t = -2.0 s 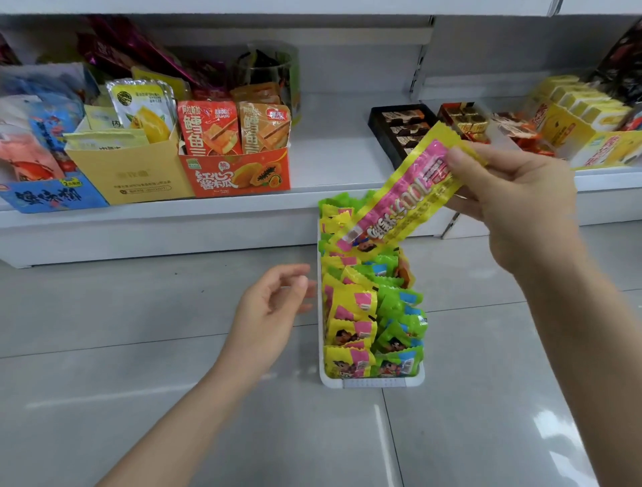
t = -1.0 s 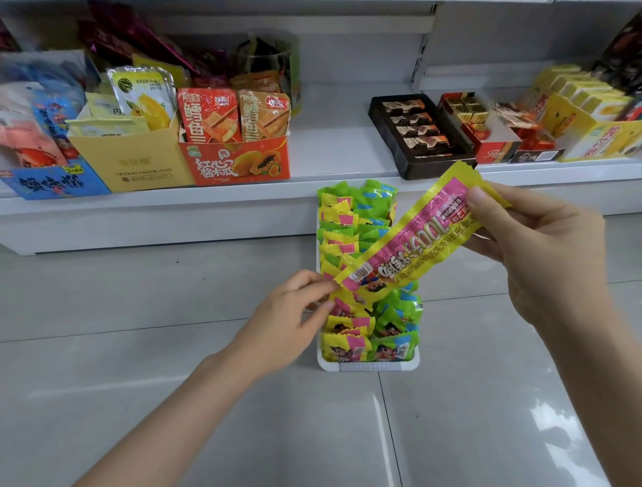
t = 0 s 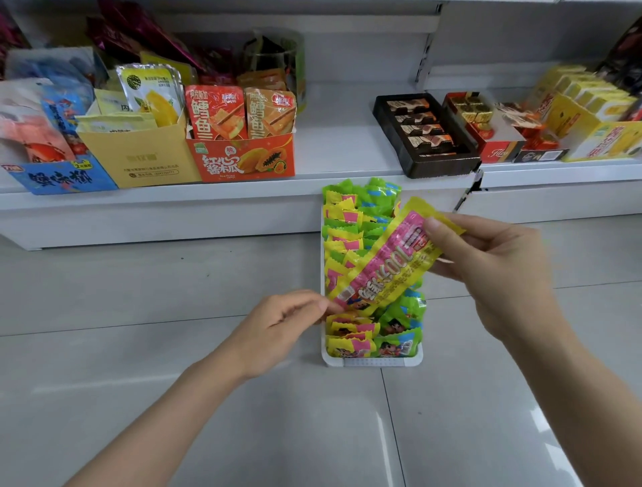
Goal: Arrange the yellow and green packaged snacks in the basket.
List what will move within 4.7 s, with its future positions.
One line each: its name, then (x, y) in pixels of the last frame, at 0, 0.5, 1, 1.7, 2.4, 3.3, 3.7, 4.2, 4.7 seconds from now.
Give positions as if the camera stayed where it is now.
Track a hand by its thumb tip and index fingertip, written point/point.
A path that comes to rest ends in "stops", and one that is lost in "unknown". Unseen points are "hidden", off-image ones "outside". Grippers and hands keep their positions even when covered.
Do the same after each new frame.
yellow and pink sausage packet: (391, 259) (357, 285) (345, 298) (346, 303) (350, 310) hidden hidden hidden hidden
yellow and pink sausage packet: hidden (337, 274) (337, 274) (337, 274) (357, 284) (393, 184) (377, 220) (354, 224) (370, 217)
left hand: (328, 298)/(346, 307) (332, 318)/(342, 308) (331, 314)/(344, 310) (335, 311)/(345, 310) (333, 300)/(337, 299) (331, 257)/(323, 239) (357, 278)/(366, 251) (346, 257)/(359, 225) (356, 286)/(368, 269)
right hand: (429, 222)/(426, 216) (353, 269)/(358, 260) (343, 296)/(347, 288) (348, 297)/(344, 293) (360, 290)/(365, 273) (419, 130)/(423, 132) (401, 153)/(416, 162) (361, 173)/(374, 165) (392, 174)/(371, 183)

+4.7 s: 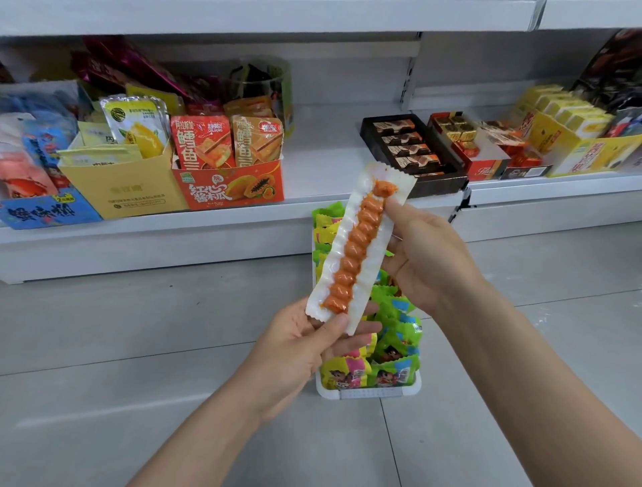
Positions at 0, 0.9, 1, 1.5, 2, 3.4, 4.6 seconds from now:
yellow and pink sausage packet: (359, 247) (336, 248) (347, 250) (415, 193) (436, 218) (339, 315) (348, 323)
yellow and pink sausage packet: hidden hidden hidden hidden hidden (330, 296) (346, 278)
left hand: (348, 318)/(360, 297) (328, 292)/(313, 263) (336, 297)/(315, 264) (298, 285)/(301, 269) (337, 319)/(344, 315) (328, 330)/(336, 327) (332, 322)/(339, 319)
right hand: (381, 201)/(360, 209) (391, 195)/(355, 200) (392, 188)/(356, 201) (467, 159)/(465, 147) (501, 181)/(497, 171) (338, 311)/(345, 300) (363, 248)/(367, 253)

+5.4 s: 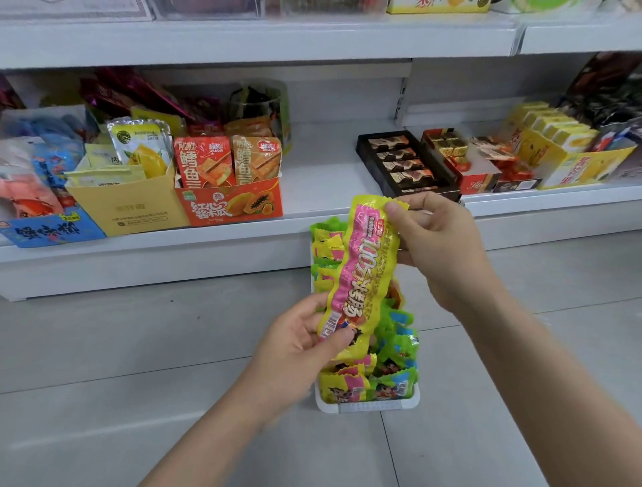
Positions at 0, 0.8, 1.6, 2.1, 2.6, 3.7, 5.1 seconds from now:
yellow and pink sausage packet: (362, 273) (347, 269) (357, 269) (355, 264) (359, 280) (373, 285) (346, 324)
left hand: (352, 333)/(352, 298) (332, 313)/(308, 329) (342, 342)/(339, 305) (319, 301)/(359, 308) (326, 320)/(311, 294) (356, 355)/(347, 337) (346, 352)/(339, 322)
right hand: (385, 203)/(385, 206) (351, 222)/(367, 219) (398, 209)/(369, 225) (390, 202)/(363, 215) (384, 219)/(372, 219) (395, 263)/(388, 252) (350, 303)/(361, 295)

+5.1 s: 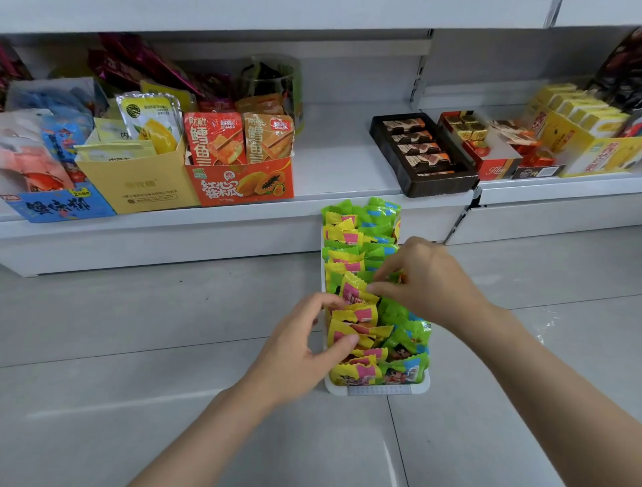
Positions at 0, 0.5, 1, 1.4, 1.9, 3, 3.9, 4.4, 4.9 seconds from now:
yellow and pink sausage packet: (356, 290) (356, 273) (403, 227) (377, 256) (356, 258) (377, 258) (429, 193) (413, 219) (394, 241)
left hand: (358, 335)/(350, 306) (350, 335)/(347, 311) (324, 265)/(350, 270) (362, 322)/(364, 283) (337, 292)/(349, 266) (344, 275)/(391, 303) (318, 296)/(318, 275) (380, 313)/(361, 293) (360, 341)/(358, 317)
right hand: (362, 287)/(373, 280) (368, 250)/(378, 261) (434, 156)/(440, 168) (407, 182)/(422, 199) (385, 198)/(385, 209) (406, 192)/(385, 197) (472, 155)/(482, 152) (455, 185)/(460, 183) (442, 206)/(441, 201)

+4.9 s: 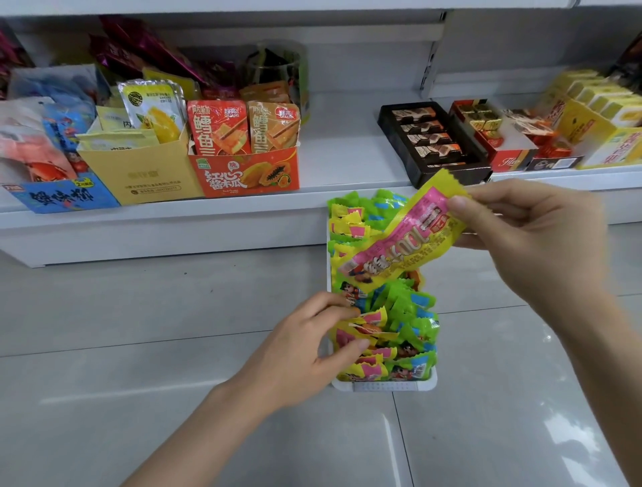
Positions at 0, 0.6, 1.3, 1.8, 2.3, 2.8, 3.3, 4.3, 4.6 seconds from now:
yellow and pink sausage packet: (404, 235) (361, 280) (350, 293) (347, 297) hidden hidden hidden hidden hidden
green and blue sausage packet: hidden hidden hidden (350, 281) (350, 281) (348, 287) (422, 199) (395, 255) (385, 244)
left hand: (367, 338)/(364, 313) (364, 345)/(363, 314) (362, 346)/(361, 315) (364, 348)/(363, 321) (362, 331)/(360, 316) (359, 327)/(356, 303) (351, 302)/(358, 293) (358, 314)/(367, 295) (365, 306)/(357, 279)
right hand: (455, 198)/(455, 193) (365, 284)/(377, 262) (356, 283)/(359, 277) (349, 289)/(352, 282) (379, 265)/(374, 259) (351, 283)/(354, 275) (447, 164)/(465, 167) (440, 187)/(433, 186) (430, 197)/(414, 199)

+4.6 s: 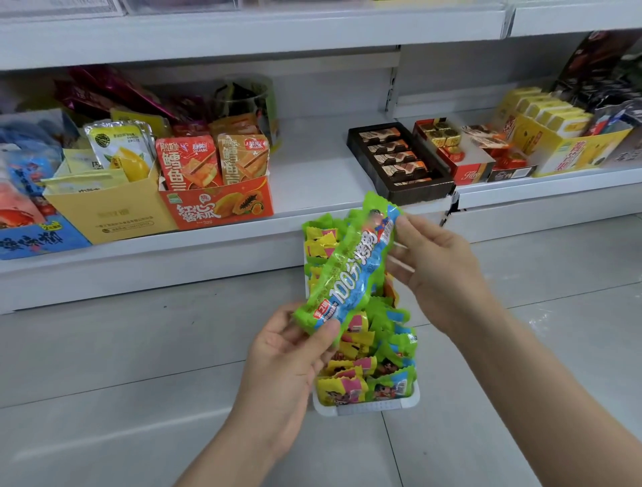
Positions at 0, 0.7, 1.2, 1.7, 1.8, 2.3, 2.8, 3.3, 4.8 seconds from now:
green and blue sausage packet: (349, 269) (354, 265) (345, 265) (361, 266) (391, 226) (404, 226) (373, 256) (326, 299) (330, 301)
left hand: (337, 330)/(328, 304) (330, 332)/(324, 290) (312, 316)/(315, 286) (298, 311)/(309, 270) (297, 305)/(290, 255) (345, 314)/(337, 280) (346, 333)/(347, 324) (337, 344)/(333, 324) (336, 327)/(325, 297)
right hand: (394, 217)/(380, 220) (404, 213)/(368, 217) (394, 210)/(371, 219) (395, 233)/(382, 237) (418, 205)/(405, 202) (426, 206)/(421, 200) (397, 234)/(388, 230) (327, 292)/(324, 290) (329, 284)/(330, 272)

